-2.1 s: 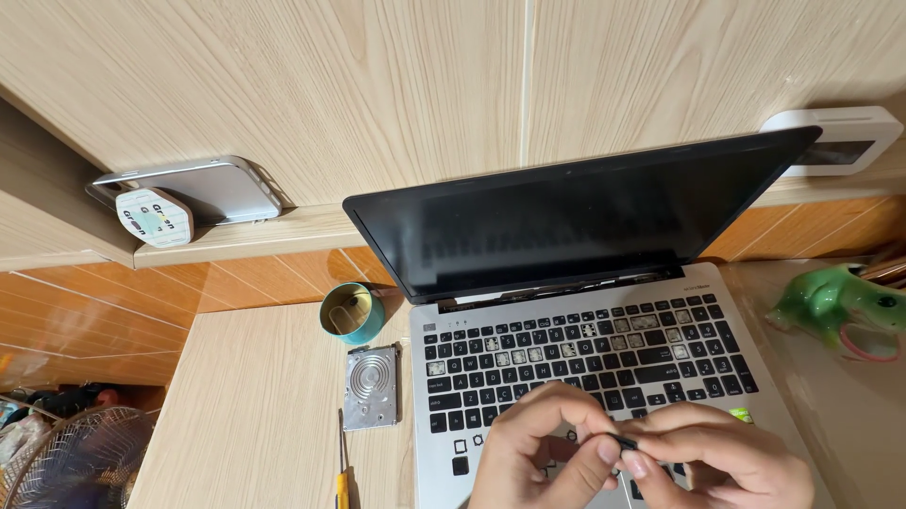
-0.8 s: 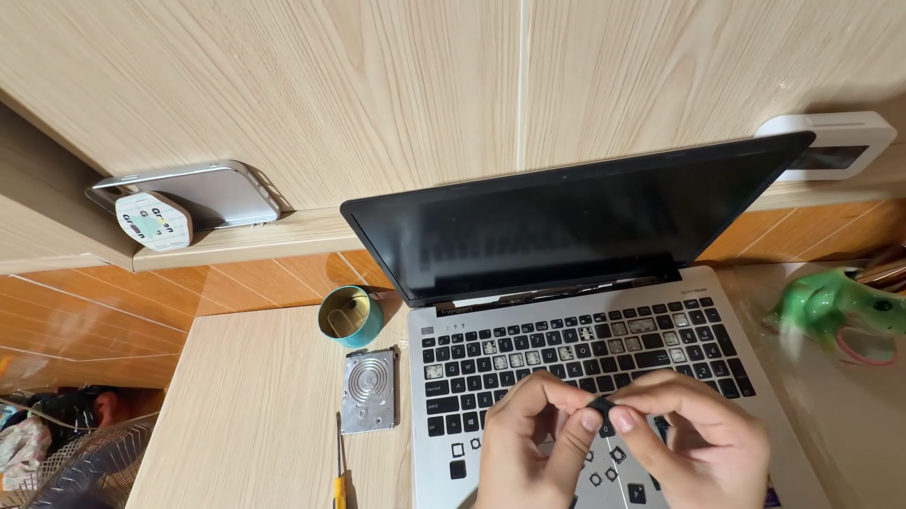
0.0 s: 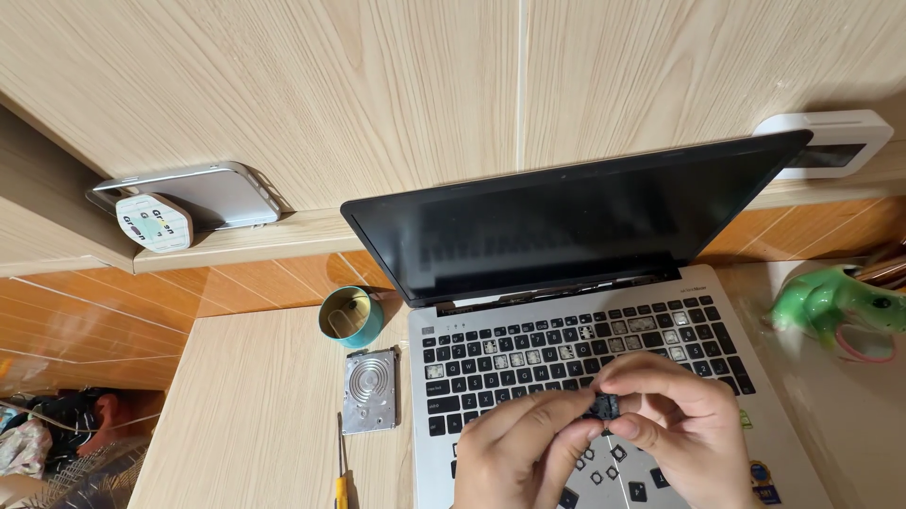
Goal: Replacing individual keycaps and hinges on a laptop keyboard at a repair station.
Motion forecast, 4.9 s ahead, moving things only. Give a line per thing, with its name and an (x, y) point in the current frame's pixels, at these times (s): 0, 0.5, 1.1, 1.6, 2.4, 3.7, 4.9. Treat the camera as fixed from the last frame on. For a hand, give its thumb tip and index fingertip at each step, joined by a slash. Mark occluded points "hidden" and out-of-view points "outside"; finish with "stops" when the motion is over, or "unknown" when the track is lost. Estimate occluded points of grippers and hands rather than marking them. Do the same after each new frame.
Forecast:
black keycap: (606, 407) (596, 385) (551, 421) (561, 450) (577, 457) (574, 465) (573, 474)
small black key hinge: (604, 407) (545, 416) (495, 423) (508, 433) (530, 439) (532, 445) (525, 451)
left hand: (592, 427)/(582, 395) (582, 411)/(579, 398) (486, 419)/(490, 422) (500, 436)/(506, 436) (530, 454)/(520, 447) (533, 468)/(523, 446) (516, 460)/(516, 437)
right hand: (617, 423)/(608, 382) (603, 400)/(600, 361) (568, 423)/(553, 403) (566, 442)/(548, 436) (540, 452)/(540, 443) (541, 446)/(541, 442) (536, 459)/(536, 449)

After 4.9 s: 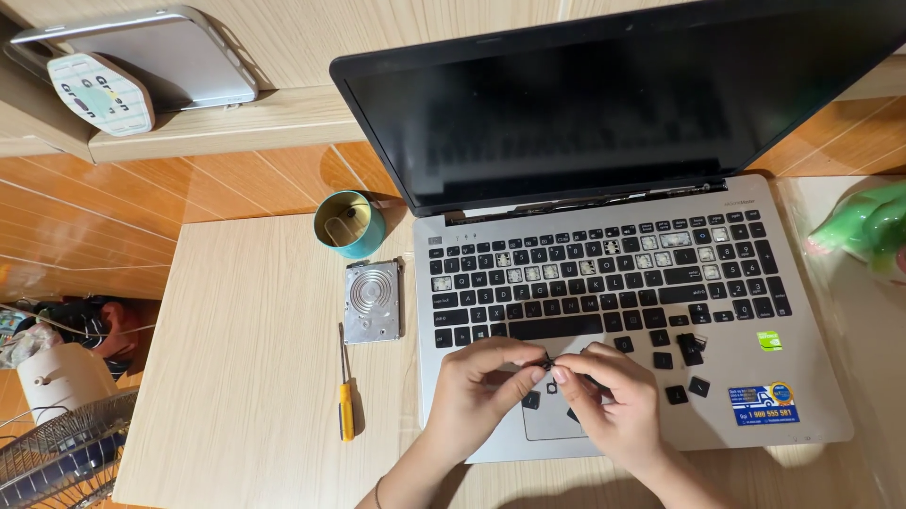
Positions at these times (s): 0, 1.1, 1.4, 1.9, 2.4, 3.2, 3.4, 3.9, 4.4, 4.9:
black keycap: (600, 387) hidden hidden hidden hidden hidden hidden (601, 375) (606, 377) (587, 339)
left hand: (537, 372)/(538, 349) (531, 374)/(526, 358) (532, 371)/(523, 364) (539, 377)/(531, 377) (535, 365)/(536, 359) (541, 361)/(529, 365) (542, 362)/(532, 365) (539, 366)/(532, 362) (543, 369)/(551, 372) (542, 378)/(546, 366)
right hand: (558, 373)/(559, 362) (545, 370)/(548, 365) (541, 371)/(545, 363) (550, 381)/(550, 383) (554, 368)/(553, 362) (552, 371)/(556, 365) (553, 368)/(558, 362) (558, 369)/(562, 370) (565, 385)/(575, 392) (593, 353)/(557, 307)

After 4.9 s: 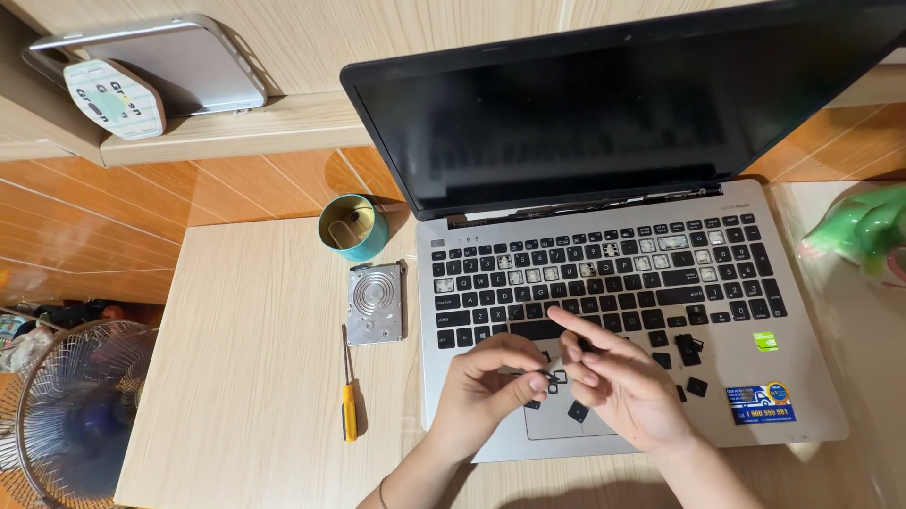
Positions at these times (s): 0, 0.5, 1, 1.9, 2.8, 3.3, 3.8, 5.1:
black keycap: (585, 345) (562, 376) (541, 370) (550, 364) (554, 370) (559, 375) (557, 372) (586, 358)
small black key hinge: (546, 376) (554, 375) (536, 367) (546, 362) hidden hidden hidden (441, 281)
left hand: (541, 384)/(545, 372) (556, 381)/(555, 367) (532, 370)/(535, 363) (532, 367)/(537, 364) (539, 376)/(537, 358) (548, 381)/(552, 378) (549, 380)/(550, 383) (433, 286)/(433, 283)
right hand: (591, 359)/(555, 314) (570, 385)/(562, 300) (553, 392)/(549, 350) (566, 383)/(559, 367) (565, 384)/(562, 372) (569, 384)/(572, 385) (571, 383)/(570, 379) (606, 361)/(603, 348)

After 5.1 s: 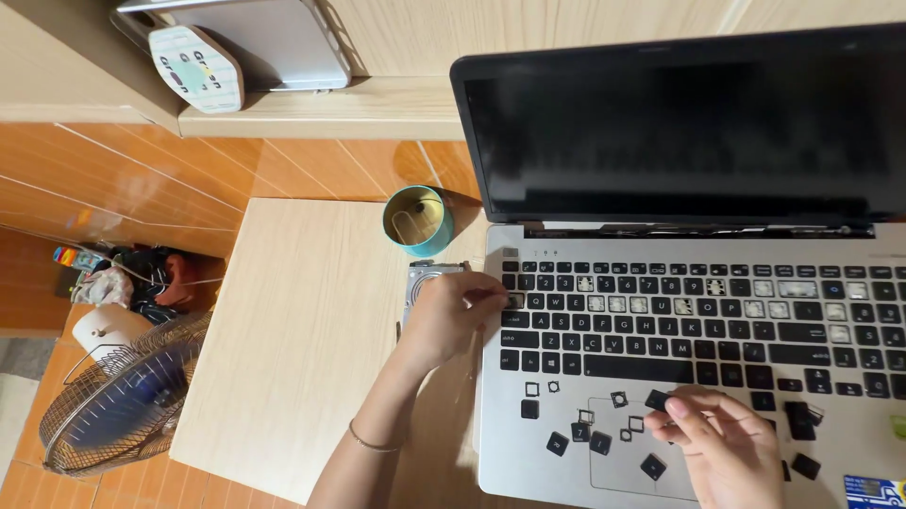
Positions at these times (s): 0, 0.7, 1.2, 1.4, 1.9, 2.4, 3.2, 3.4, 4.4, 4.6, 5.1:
black keycap: (658, 400) (664, 413) (666, 414) (668, 413) (670, 412) (669, 410) (584, 473) (571, 441) (518, 309) stops
left hand: (502, 302)/(501, 297) (512, 303)/(504, 294) (486, 342)/(511, 308) (485, 344)/(510, 300) (496, 313)/(501, 301) (499, 317)/(494, 321) (576, 481)/(576, 460) (514, 376)/(519, 376) (507, 303)/(505, 303) (507, 302)/(506, 301) (485, 353)/(501, 313)
right hand: (682, 408)/(680, 393) (688, 418)/(685, 409) (692, 421)/(691, 413) (691, 421)/(691, 411) (693, 419)/(691, 409) (692, 416)/(688, 405) (597, 457)/(579, 461) (583, 401)/(566, 398) (587, 339)/(536, 308) (586, 345)/(527, 305) (568, 347)/(533, 312)

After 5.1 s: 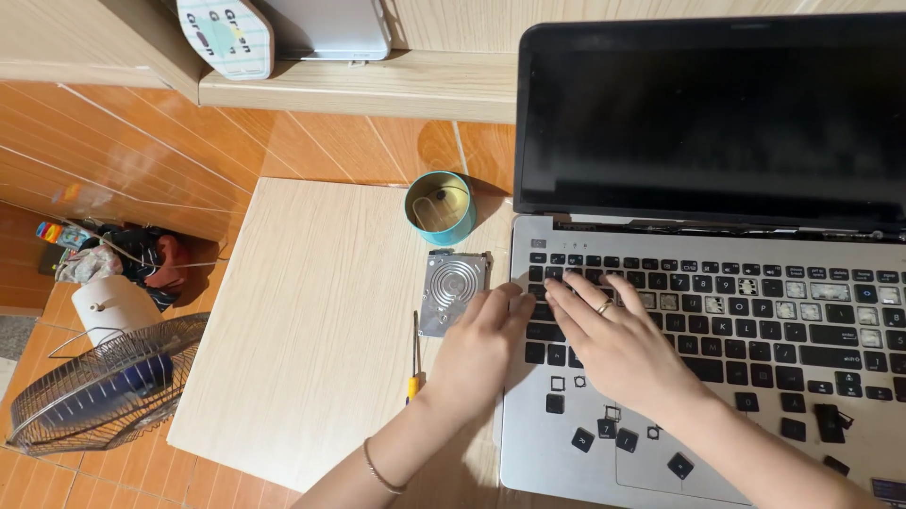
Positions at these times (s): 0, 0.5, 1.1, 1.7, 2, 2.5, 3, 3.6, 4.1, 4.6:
yellow-handled screwdriver: (415, 375) (415, 375) (415, 375) (415, 375) (405, 386) (455, 352) (465, 347) (444, 351) (427, 354) (427, 351)
left hand: (509, 337)/(527, 296) (518, 345)/(527, 300) (490, 312)/(509, 289) (436, 384)/(424, 351) (415, 400)/(400, 362) (490, 358)/(486, 335) (493, 362)/(491, 335) (459, 364)/(455, 341) (444, 368)/(436, 348) (442, 368)/(435, 348)
right hand: (590, 334)/(556, 297) (591, 339)/(555, 300) (555, 315)/(554, 302) (555, 304)/(556, 297) (570, 276)/(574, 268) (584, 338)/(582, 332) (586, 337)/(576, 322) (559, 293)/(562, 281) (557, 307)/(554, 295) (561, 310)/(549, 287)

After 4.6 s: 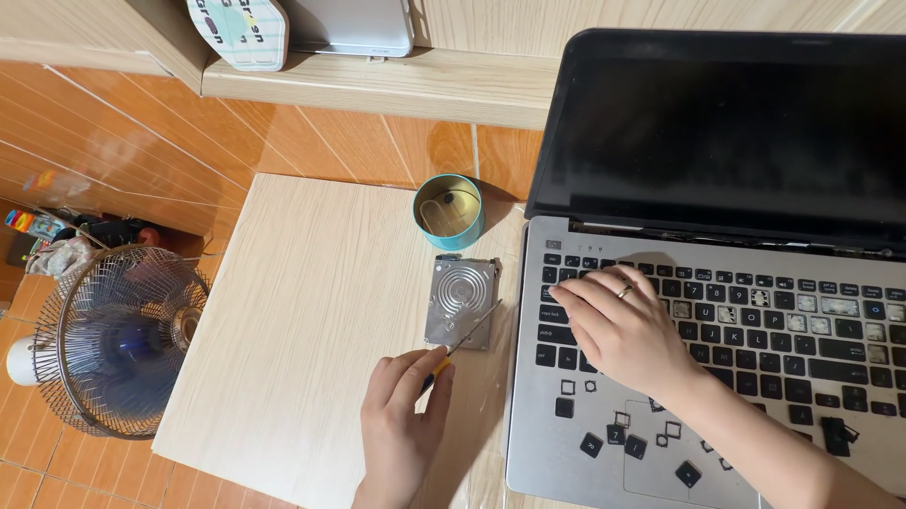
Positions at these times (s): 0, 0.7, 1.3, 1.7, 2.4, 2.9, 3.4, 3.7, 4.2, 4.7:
yellow-handled screwdriver: (446, 358) (456, 354) (455, 355) (472, 354) (484, 335) (445, 331) (423, 297) stops
black keycap: (549, 294) (547, 293) (550, 291) (553, 287) (605, 313) hidden hidden hidden (630, 373) (649, 391)
left hand: (446, 371)/(440, 350) (455, 367)/(448, 348) (457, 365)/(450, 347) (471, 363)/(464, 350) (478, 348)/(477, 321) (446, 337)/(439, 326) (544, 307)/(550, 295) (547, 304)/(542, 292) (533, 306)/(552, 283) (532, 319)/(551, 304)
right hand: (569, 315)/(558, 292) (553, 355)/(554, 291) (575, 344)/(564, 309) (562, 307)/(560, 288) (621, 321)/(621, 315) (602, 365)/(614, 362) (585, 369)/(588, 350) (583, 374)/(591, 360) (640, 375)/(643, 371) (660, 395)/(664, 389)

